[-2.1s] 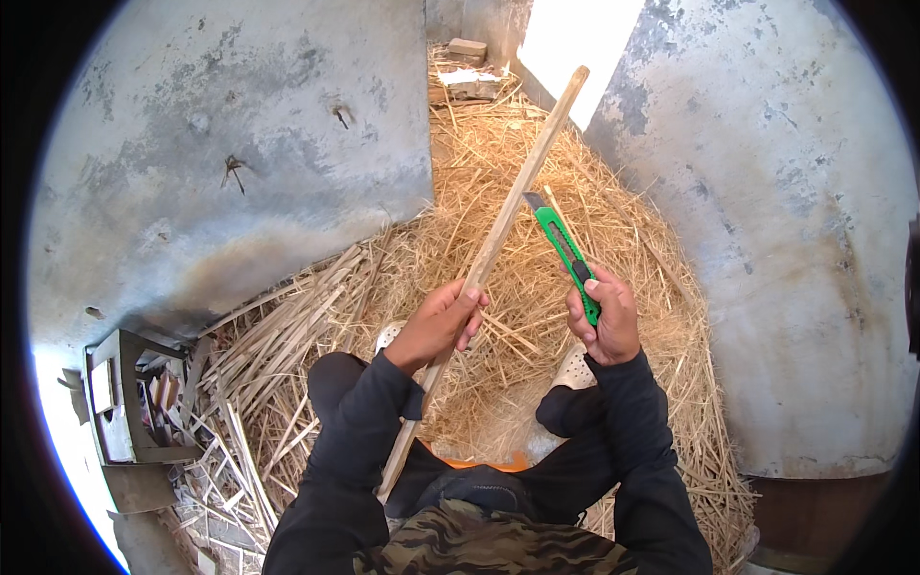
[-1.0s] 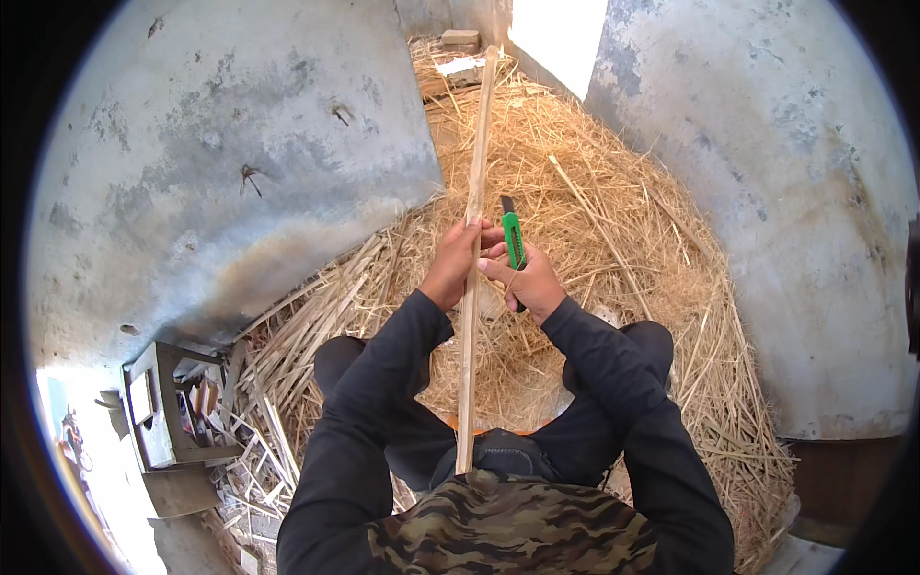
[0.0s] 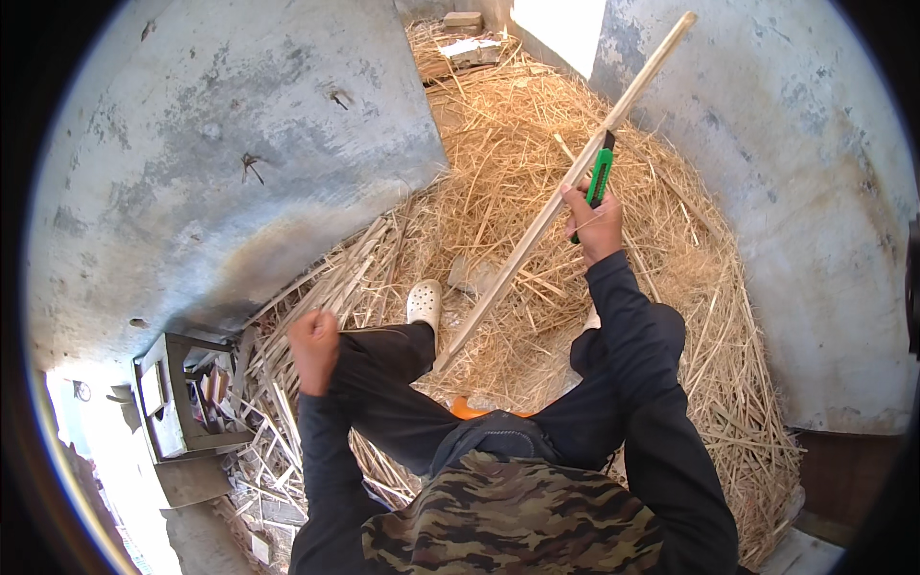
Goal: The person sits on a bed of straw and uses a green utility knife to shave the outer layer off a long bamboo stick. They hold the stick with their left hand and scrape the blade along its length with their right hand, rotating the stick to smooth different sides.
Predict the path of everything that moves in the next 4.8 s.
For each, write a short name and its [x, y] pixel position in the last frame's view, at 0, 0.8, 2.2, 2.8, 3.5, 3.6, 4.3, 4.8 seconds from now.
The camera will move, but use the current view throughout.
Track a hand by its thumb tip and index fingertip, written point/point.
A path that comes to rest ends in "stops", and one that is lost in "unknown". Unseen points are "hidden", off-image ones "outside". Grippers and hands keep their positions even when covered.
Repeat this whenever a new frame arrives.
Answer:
long bamboo stick: [563, 194] [499, 205] [387, 218] [380, 232] [360, 259] [362, 269] [403, 268] [454, 290]
green utility knife: [597, 184] [532, 219] [479, 232] [491, 220] [552, 221] [559, 226] [592, 205] [612, 182]
left hand: [326, 312]/[318, 334] [437, 121]/[449, 112] [392, 219]/[410, 206] [389, 233]/[404, 213] [296, 297]/[322, 259] [285, 312]/[310, 274] [234, 376]/[249, 345] [430, 385]/[439, 374]
right hand: [563, 187]/[573, 187] [508, 235]/[516, 224] [479, 236]/[484, 258] [491, 223]/[497, 250] [547, 218]/[551, 242] [558, 223]/[564, 244] [594, 186]/[564, 204] [593, 173]/[581, 175]

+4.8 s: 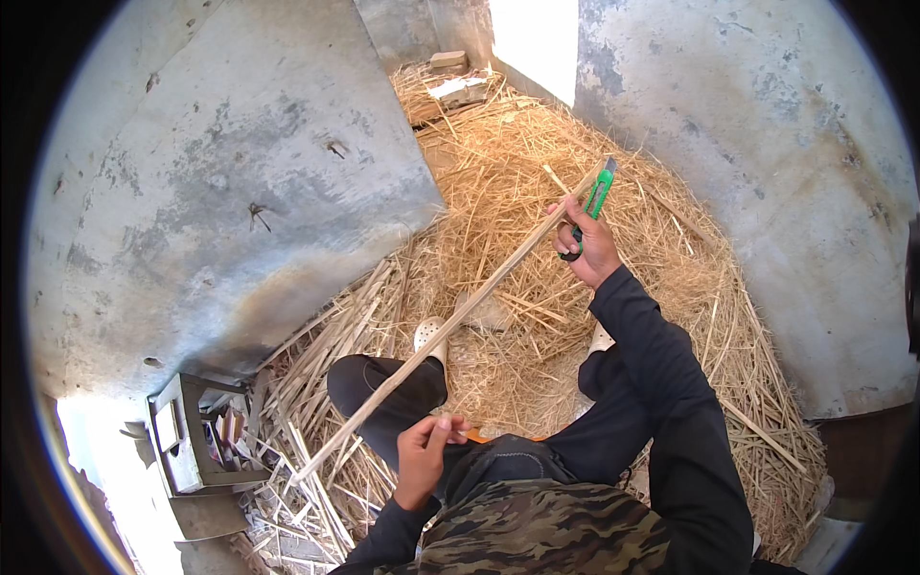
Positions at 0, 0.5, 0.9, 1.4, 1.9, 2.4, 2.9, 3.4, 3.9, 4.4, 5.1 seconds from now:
long bamboo stick: [453, 322] [512, 310] [514, 327] [479, 336] [486, 329] [494, 318] [469, 313] [478, 328] [483, 332] [514, 381] [464, 318]
green utility knife: [592, 206] [618, 190] [614, 179] [569, 205] [514, 266] [529, 233] [497, 322] [520, 273] [528, 279] [620, 180] [520, 279]
left hand: [434, 410]/[443, 401] [481, 392]/[484, 386] [491, 408]/[498, 405] [477, 367]/[493, 369] [483, 347]/[500, 341] [489, 369]/[493, 347] [472, 357]/[460, 329] [479, 374]/[470, 346] [478, 398]/[469, 365] [481, 472]/[478, 437] [461, 366]/[470, 345]
right hand: [573, 199]/[562, 203] [574, 196]/[592, 177] [587, 182]/[590, 180] [560, 217]/[573, 227] [488, 285]/[501, 296] [524, 234]/[528, 244] [487, 336]/[522, 319] [495, 296]/[538, 295] [515, 276]/[554, 279] [610, 180]/[633, 206] [510, 291]/[530, 286]

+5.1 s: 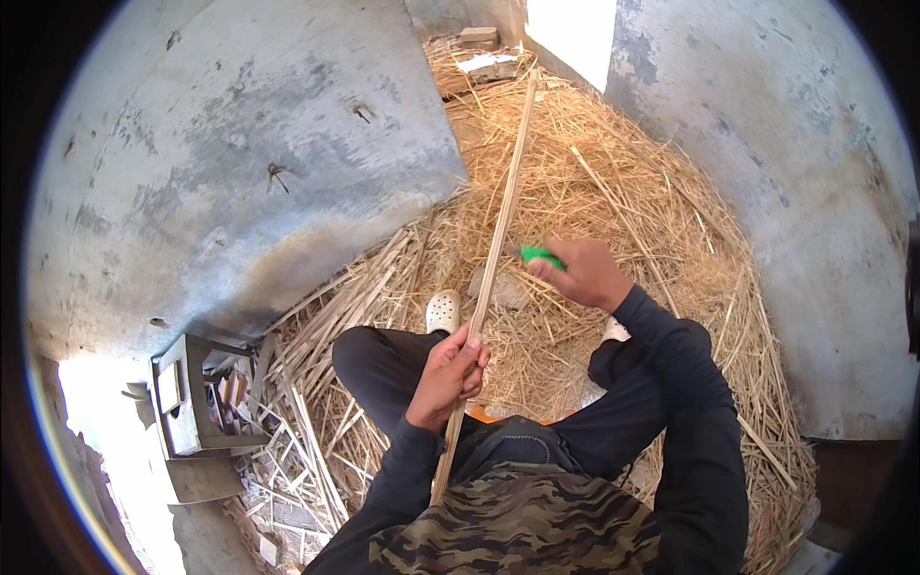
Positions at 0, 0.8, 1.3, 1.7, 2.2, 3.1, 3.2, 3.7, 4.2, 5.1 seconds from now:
long bamboo stick: [484, 292] [489, 305] [496, 305] [515, 331] [488, 333] [482, 311] [480, 308] [487, 319] [517, 360] [480, 307]
green utility knife: [545, 257] [529, 277] [544, 242] [598, 186] [623, 196] [526, 261] [508, 302] [534, 253] [619, 170] [516, 285]
left hand: [478, 341]/[488, 321] [490, 351]/[485, 320] [491, 358]/[482, 325] [499, 396]/[492, 359] [466, 400]/[482, 381] [477, 369]/[471, 335] [476, 370]/[470, 336] [479, 381]/[474, 345] [488, 432]/[486, 396] [464, 367]/[479, 343]
right hand: [535, 268]/[554, 265] [506, 292]/[547, 287] [518, 255]/[555, 258] [579, 185]/[602, 203] [605, 190]/[632, 221] [496, 284]/[537, 281] [494, 299]/[532, 288] [513, 265]/[551, 264] [592, 172]/[617, 187] [495, 304]/[536, 286]

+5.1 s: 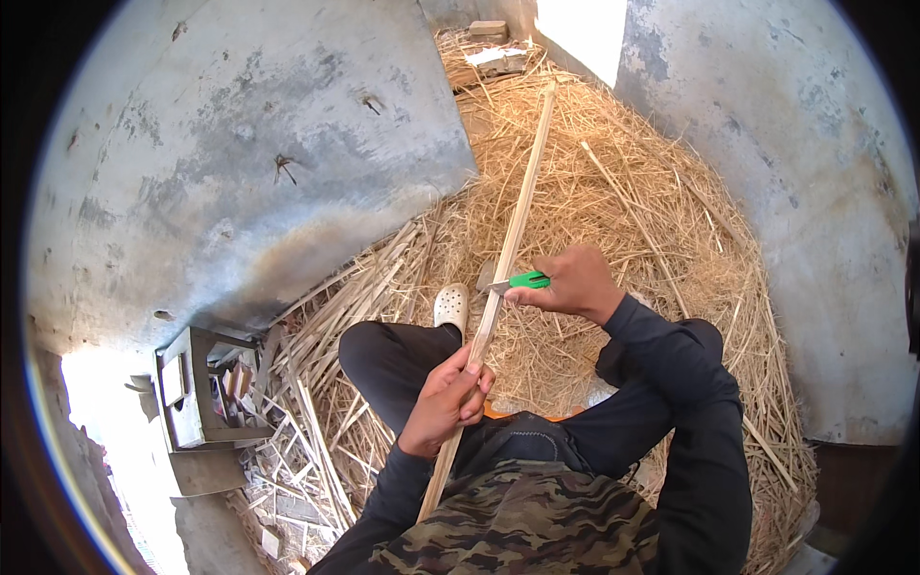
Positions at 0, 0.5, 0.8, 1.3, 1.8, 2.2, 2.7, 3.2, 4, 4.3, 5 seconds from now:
long bamboo stick: [493, 302] [502, 306] [500, 318] [518, 320] [552, 344] [515, 315] [497, 296] [522, 322] [527, 329] [521, 329] [504, 318]
green utility knife: [529, 280] [565, 215] [548, 260] [588, 193] [680, 157] [617, 196] [528, 299] [589, 200] [611, 180] [599, 186] [670, 203]
left hand: [476, 362]/[491, 338] [484, 377]/[500, 352] [480, 384]/[498, 361] [492, 393]/[511, 372] [514, 419]/[535, 404] [502, 349]/[522, 357] [492, 324]/[510, 335] [517, 362]/[525, 373] [521, 387]/[526, 393] [512, 397]/[510, 409] [491, 356]/[502, 376]
right hand: [507, 299]/[548, 282] [543, 221]/[579, 227] [531, 271]/[569, 270] [574, 188]/[608, 205] [666, 150]/[681, 184] [598, 189]/[626, 219] [508, 319]/[550, 299] [555, 206]/[594, 220] [594, 181]/[619, 203] [586, 186]/[613, 202] [652, 192]/[671, 221]

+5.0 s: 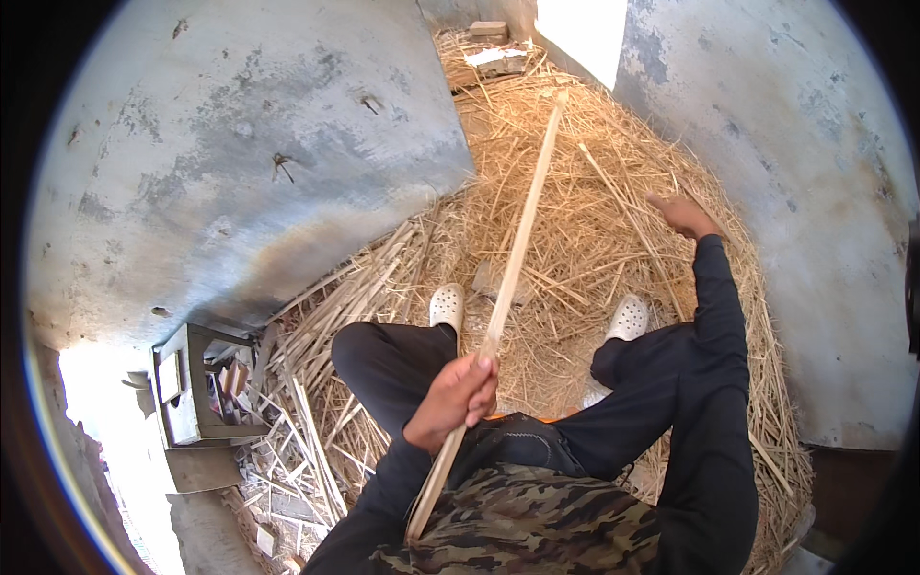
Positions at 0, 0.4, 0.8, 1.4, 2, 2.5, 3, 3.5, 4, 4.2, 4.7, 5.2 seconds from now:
long bamboo stick: [497, 319] [497, 294] [496, 307] [532, 340] [541, 352] [493, 332] [482, 303] [502, 321] [515, 341] [519, 350] [505, 349] [479, 289]
green utility knife: [667, 206] [532, 290] [540, 255] [617, 173] [646, 156] [689, 173] [520, 300] [563, 210] [598, 181] [605, 178] [692, 180] [607, 186]
left hand: [484, 356]/[495, 376] [487, 310]/[500, 333] [491, 323]/[500, 348] [518, 384]/[513, 412] [516, 403]/[515, 429] [478, 378]/[478, 405] [470, 330]/[478, 359] [494, 349]/[493, 379] [506, 384]/[502, 411] [505, 398]/[501, 426] [494, 402]/[497, 419] [489, 344]/[487, 353]
right hand: [649, 194]/[668, 223] [513, 312]/[545, 294] [515, 269]/[554, 265] [600, 174]/[624, 188] [638, 149]/[655, 175] [689, 162]/[688, 194] [500, 324]/[538, 300] [528, 218]/[564, 233] [579, 179]/[604, 203] [592, 175]/[615, 192] [687, 160]/[694, 200] [590, 183]/[599, 198]

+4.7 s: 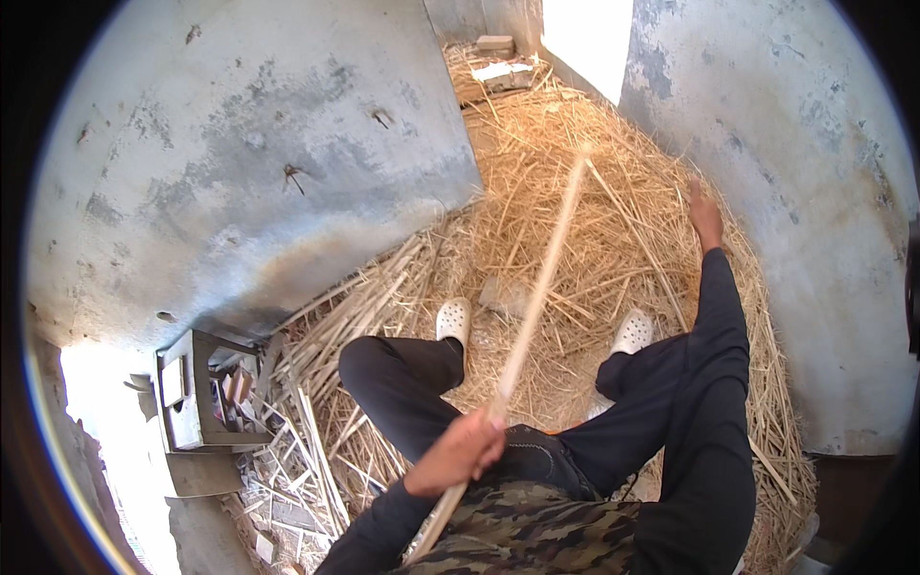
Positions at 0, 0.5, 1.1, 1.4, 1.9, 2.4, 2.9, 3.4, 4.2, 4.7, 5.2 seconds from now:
long bamboo stick: [515, 362] [490, 304] [529, 272] [538, 279] [519, 302] [476, 299] [479, 305] [507, 297] [513, 308] [508, 307] [500, 310]
green utility knife: [696, 196] [614, 203] [567, 243] [579, 240] [579, 221] [598, 260] [706, 229] [545, 293] [562, 247] [543, 292] [534, 300]
left hand: [504, 414]/[506, 430] [499, 357]/[497, 366] [520, 326]/[521, 327] [522, 327]/[539, 314] [520, 340]/[508, 302] [468, 289]/[484, 287] [471, 300]/[491, 287] [511, 321]/[520, 300] [523, 335]/[529, 311] [510, 329]/[519, 309] [499, 328]/[519, 311]
right hand: [690, 175]/[698, 215] [598, 200]/[605, 215] [538, 236]/[542, 247] [552, 235]/[549, 245] [546, 230]/[553, 235] [568, 263]/[567, 274] [692, 224]/[704, 219] [524, 309]/[562, 295] [539, 260]/[582, 253] [520, 314]/[561, 294] [516, 314]/[556, 298]

